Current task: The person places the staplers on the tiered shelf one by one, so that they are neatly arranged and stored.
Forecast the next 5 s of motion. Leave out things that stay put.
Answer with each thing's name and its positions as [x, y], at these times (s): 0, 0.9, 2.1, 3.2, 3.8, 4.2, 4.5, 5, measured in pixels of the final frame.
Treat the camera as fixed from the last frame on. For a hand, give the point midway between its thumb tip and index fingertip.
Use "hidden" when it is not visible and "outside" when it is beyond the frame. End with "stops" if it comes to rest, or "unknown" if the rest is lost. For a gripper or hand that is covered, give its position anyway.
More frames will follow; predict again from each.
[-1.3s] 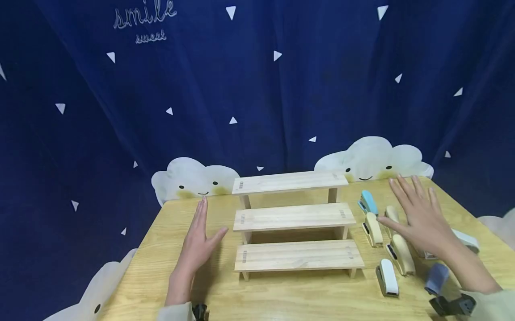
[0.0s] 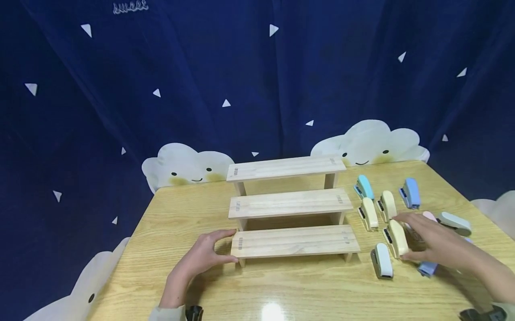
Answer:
cream stapler: [397, 239] [397, 227] [355, 178] [278, 162] [256, 160] [249, 161] [247, 161] [245, 161]
right hand: [395, 238] [401, 227] [361, 178] [283, 161] [258, 161] [252, 161] [249, 162] [247, 162]

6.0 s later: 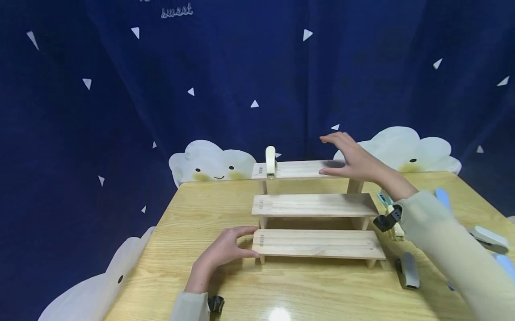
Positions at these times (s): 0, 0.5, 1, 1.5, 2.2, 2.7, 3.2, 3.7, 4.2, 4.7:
cream stapler: [397, 228] [397, 228] [397, 228] [397, 228] [392, 219] [395, 219] [398, 210] [403, 193] [399, 172] [365, 160]
right hand: [323, 156] [362, 165] [390, 185] [393, 209] [392, 219] [394, 220] [402, 211] [410, 192] [404, 173] [372, 161]

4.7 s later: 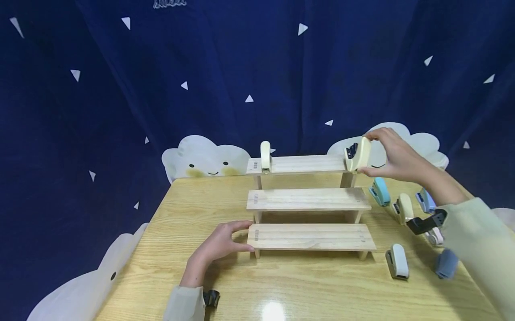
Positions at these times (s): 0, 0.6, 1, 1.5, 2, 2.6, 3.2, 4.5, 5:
cream stapler: [359, 155] [319, 154] [303, 155] [294, 155] [290, 155] stops
right hand: [365, 156] [323, 155] [307, 156] [297, 155] [291, 154] [305, 149] [352, 154] [403, 201] [404, 207]

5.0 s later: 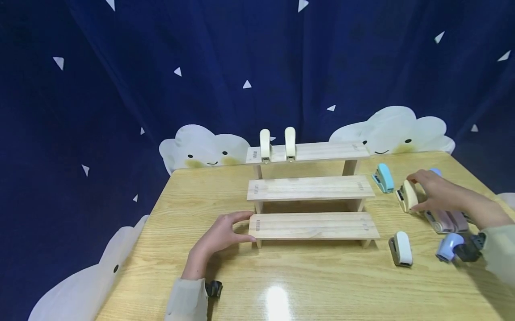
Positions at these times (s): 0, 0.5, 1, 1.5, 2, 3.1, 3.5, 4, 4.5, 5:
cream stapler: [408, 196] [408, 196] [405, 189] [405, 174] [400, 153] [336, 141] [324, 142] [318, 142] stops
right hand: [409, 196] [410, 196] [408, 188] [412, 172] [407, 153] [342, 140] [330, 140] [323, 141] [320, 141] [343, 134]

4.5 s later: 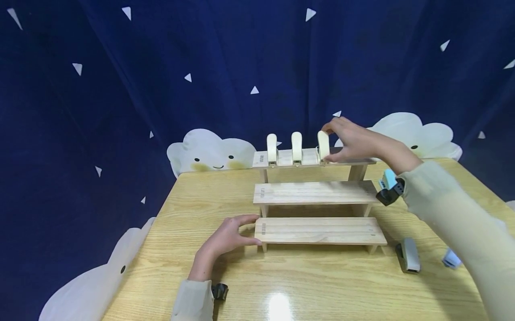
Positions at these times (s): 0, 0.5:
right hand: [326, 146] [349, 139]

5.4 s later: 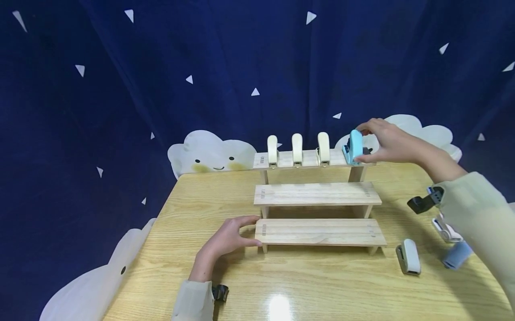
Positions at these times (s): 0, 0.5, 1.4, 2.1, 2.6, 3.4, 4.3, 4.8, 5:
periwinkle blue stapler: [440, 193] [440, 193] [440, 193] [440, 193] [442, 190] [440, 188] [441, 192] [446, 184] [445, 179]
right hand: [358, 147] [355, 147] [410, 153] [442, 178] [444, 190] [443, 190] [443, 193] [450, 186] [450, 180]

